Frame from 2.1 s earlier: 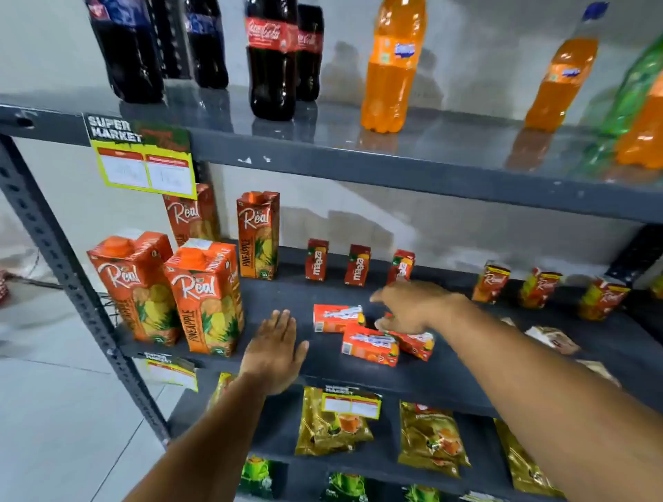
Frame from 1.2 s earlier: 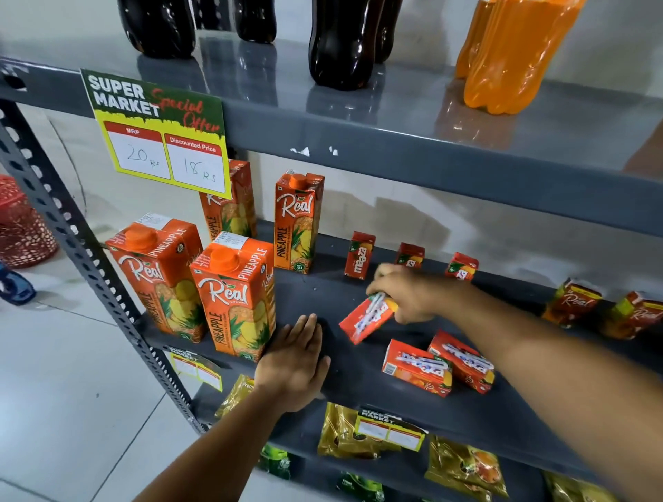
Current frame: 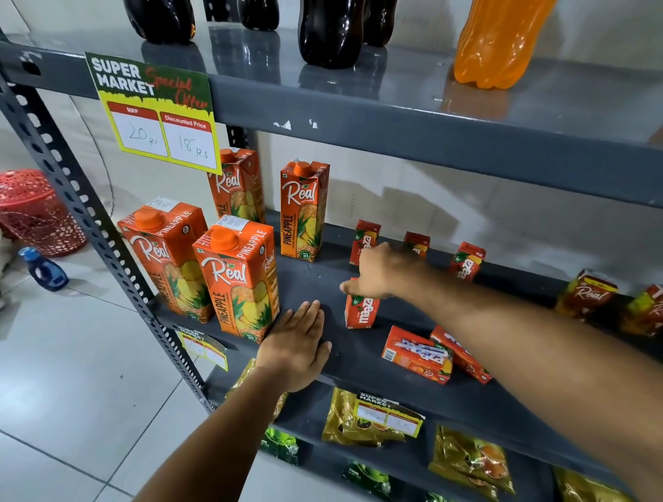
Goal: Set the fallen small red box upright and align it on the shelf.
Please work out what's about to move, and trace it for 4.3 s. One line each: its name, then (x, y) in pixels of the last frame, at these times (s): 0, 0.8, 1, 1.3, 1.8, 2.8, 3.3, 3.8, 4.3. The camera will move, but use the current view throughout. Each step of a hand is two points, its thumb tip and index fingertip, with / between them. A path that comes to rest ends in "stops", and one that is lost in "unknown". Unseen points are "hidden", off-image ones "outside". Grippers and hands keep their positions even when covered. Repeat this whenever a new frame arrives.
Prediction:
small red Maaza juice box: (417, 354) (416, 352) (408, 343) (411, 331) (412, 327) stops
small red Maaza juice box: (462, 355) (462, 355) (462, 355) (462, 355) (462, 355) (463, 347) (462, 339) (465, 339) (459, 339)
right hand: (340, 286)/(378, 279) (427, 380)/(424, 337) (432, 342)/(406, 320) (420, 313)/(397, 312) (408, 328)/(408, 300) (475, 375)/(479, 343) (481, 330)/(454, 319) (478, 336)/(460, 309) (440, 313)/(479, 319)

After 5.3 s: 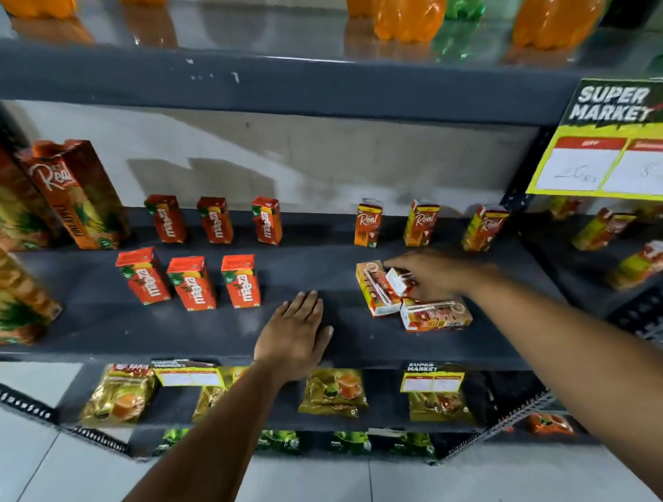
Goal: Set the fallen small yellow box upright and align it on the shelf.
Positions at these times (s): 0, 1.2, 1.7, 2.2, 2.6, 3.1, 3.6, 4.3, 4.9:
small yellow Real juice box: (406, 282) (461, 273) (466, 280) (465, 271) (457, 278) (474, 263) stops
small yellow Real juice box: (436, 315) (436, 315) (436, 315) (436, 315) (436, 315) (435, 295) (451, 309) (443, 298) (449, 294)
right hand: (407, 293)/(380, 263) (465, 274)/(456, 243) (466, 268)/(447, 249) (458, 260)/(478, 255) (436, 280)/(426, 247) (427, 304)/(431, 263) (450, 302)/(468, 268) (433, 288)/(459, 280) (408, 256)/(428, 243)

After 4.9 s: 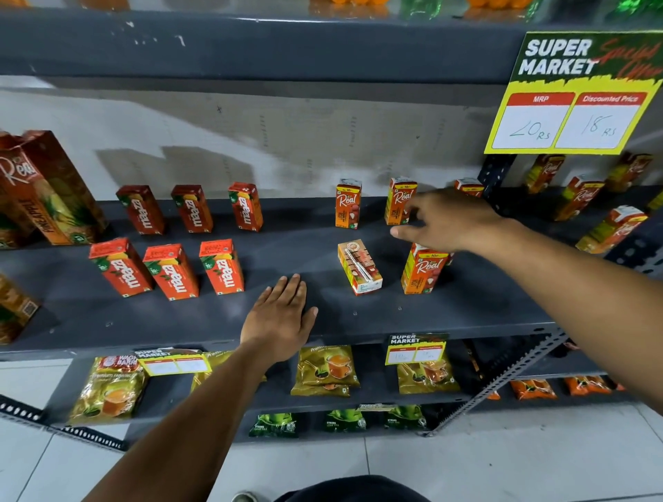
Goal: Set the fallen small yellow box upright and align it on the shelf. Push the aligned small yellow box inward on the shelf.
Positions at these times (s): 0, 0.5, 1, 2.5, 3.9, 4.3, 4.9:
small yellow Real juice box: (449, 234) (449, 234) (449, 234) (449, 234) (449, 234) (449, 234) (459, 257)
small yellow Real juice box: (359, 266) (358, 274) (352, 255) (346, 254) (364, 258) (359, 257) (391, 263)
left hand: (313, 306)/(301, 278) (312, 306)/(300, 277) (313, 306)/(301, 276) (313, 306)/(301, 277) (319, 295)/(299, 272) (355, 229)/(361, 237) (392, 239)/(393, 245)
right hand: (384, 230)/(405, 217) (337, 262)/(351, 251) (336, 248)/(355, 223) (365, 236)/(345, 227) (471, 182)/(471, 188) (456, 201)/(453, 207) (461, 235)/(450, 239)

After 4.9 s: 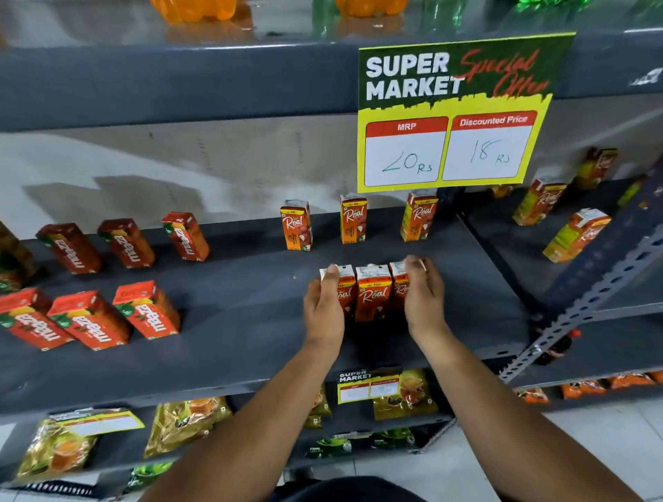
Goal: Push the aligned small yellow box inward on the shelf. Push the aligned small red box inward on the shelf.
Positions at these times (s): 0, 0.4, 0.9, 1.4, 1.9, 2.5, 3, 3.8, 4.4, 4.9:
small red Maaza juice box: (31, 320) (31, 320) (31, 320) (31, 320) (31, 320) (31, 320) (31, 320) (64, 326) (54, 345) (23, 367)
small red Maaza juice box: (89, 320) (89, 320) (89, 320) (89, 320) (89, 320) (89, 320) (89, 320) (91, 320) (77, 340) (46, 365)
small red Maaza juice box: (147, 309) (147, 309) (147, 309) (147, 309) (147, 309) (147, 309) (147, 309) (131, 312) (119, 335) (92, 359)
small yellow Real juice box: (402, 285) (400, 285) (405, 290) (428, 317) (432, 324) (406, 331) hidden hidden hidden hidden
small yellow Real juice box: (372, 293) (372, 292) (375, 297) (394, 320) (398, 327) (377, 333) hidden hidden hidden hidden
small yellow Real juice box: (342, 289) (343, 292) (347, 296) (361, 315) (364, 319) (361, 329) stops
left hand: (333, 267)/(338, 271) (332, 270)/(335, 273) (338, 272)/(337, 278) (353, 292)/(353, 295) (353, 294)/(352, 298) (113, 397)/(126, 369) outside/(39, 288) (52, 295)/(74, 296) (31, 310)/(65, 311) (6, 332)/(41, 330)
right hand: (408, 257)/(399, 260) (409, 260)/(405, 259) (435, 255)/(411, 265) (449, 275)/(419, 283) (456, 281)/(419, 288) (398, 342)/(401, 314) (155, 263)/(166, 263) (129, 282)/(116, 298) (119, 305)/(105, 316) (86, 326)/(78, 333)

